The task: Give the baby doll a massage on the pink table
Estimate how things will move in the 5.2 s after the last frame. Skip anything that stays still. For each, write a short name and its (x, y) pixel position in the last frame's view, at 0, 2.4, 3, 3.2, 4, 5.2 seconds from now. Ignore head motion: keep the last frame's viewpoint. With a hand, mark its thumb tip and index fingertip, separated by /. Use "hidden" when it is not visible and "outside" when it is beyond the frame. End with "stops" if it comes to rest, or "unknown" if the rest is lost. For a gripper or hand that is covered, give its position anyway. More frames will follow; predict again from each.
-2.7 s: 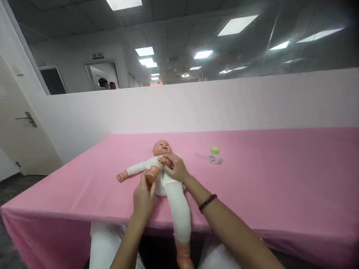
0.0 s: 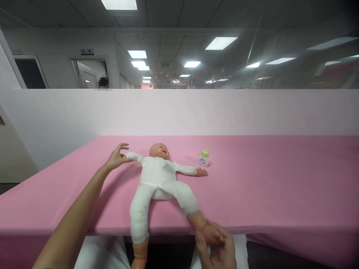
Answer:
right hand: (200, 231)/(208, 224) (176, 250)/(186, 245) (158, 188)/(165, 178) (160, 192)/(168, 182) (174, 242)/(180, 238) (181, 229)/(187, 218)

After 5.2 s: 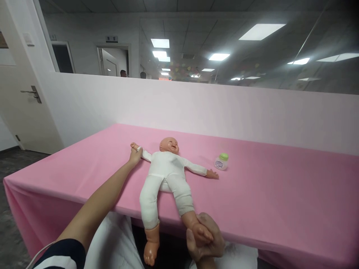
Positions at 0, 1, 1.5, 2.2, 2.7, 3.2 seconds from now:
left hand: (142, 148)/(139, 146) (154, 156)/(156, 147) (144, 148)/(135, 141) (156, 160)/(162, 159) (146, 148)/(138, 138) (150, 151)/(145, 139)
right hand: (191, 225)/(199, 217) (179, 200)/(187, 192) (196, 225)/(199, 222) (173, 191)/(178, 179) (196, 222)/(203, 213) (190, 213)/(199, 205)

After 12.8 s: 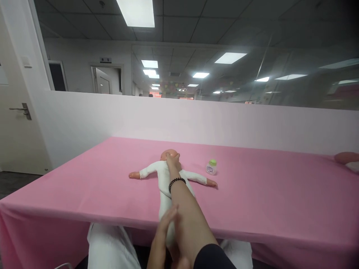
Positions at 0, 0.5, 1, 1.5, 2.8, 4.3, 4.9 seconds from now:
right hand: (169, 153)/(178, 154) (167, 153)/(179, 158) (173, 158)/(177, 165) (173, 158)/(174, 156) (170, 172)/(168, 172) (172, 185)/(171, 185) (171, 191)/(171, 188)

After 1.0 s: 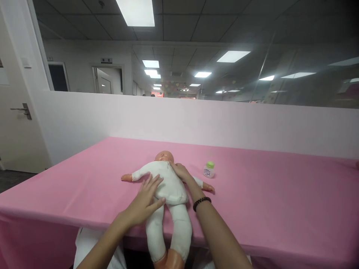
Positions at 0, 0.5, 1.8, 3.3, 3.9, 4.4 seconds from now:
left hand: (164, 200)/(164, 179) (155, 172)/(153, 170) (159, 175)/(162, 173) (159, 187)/(154, 184) (159, 194)/(154, 188) (160, 197)/(157, 193)
right hand: (169, 160)/(173, 168) (169, 160)/(170, 158) (165, 176)/(163, 175) (165, 189)/(164, 189) (164, 196)/(165, 193) (166, 202)/(164, 194)

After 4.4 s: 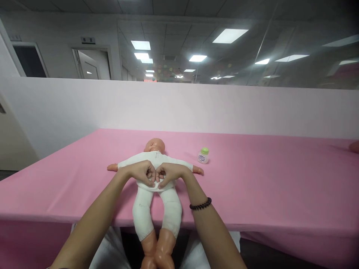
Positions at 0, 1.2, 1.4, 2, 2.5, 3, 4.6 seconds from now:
left hand: (153, 187)/(150, 183) (152, 171)/(152, 169) (152, 173)/(150, 172) (155, 164)/(154, 165) (153, 158)/(155, 159) (152, 157)/(154, 158) (148, 159)/(153, 160)
right hand: (159, 191)/(158, 183) (162, 174)/(159, 171) (162, 175)/(161, 173) (159, 166)/(160, 166) (159, 159)/(157, 157) (159, 158)/(157, 159) (149, 147)/(164, 140)

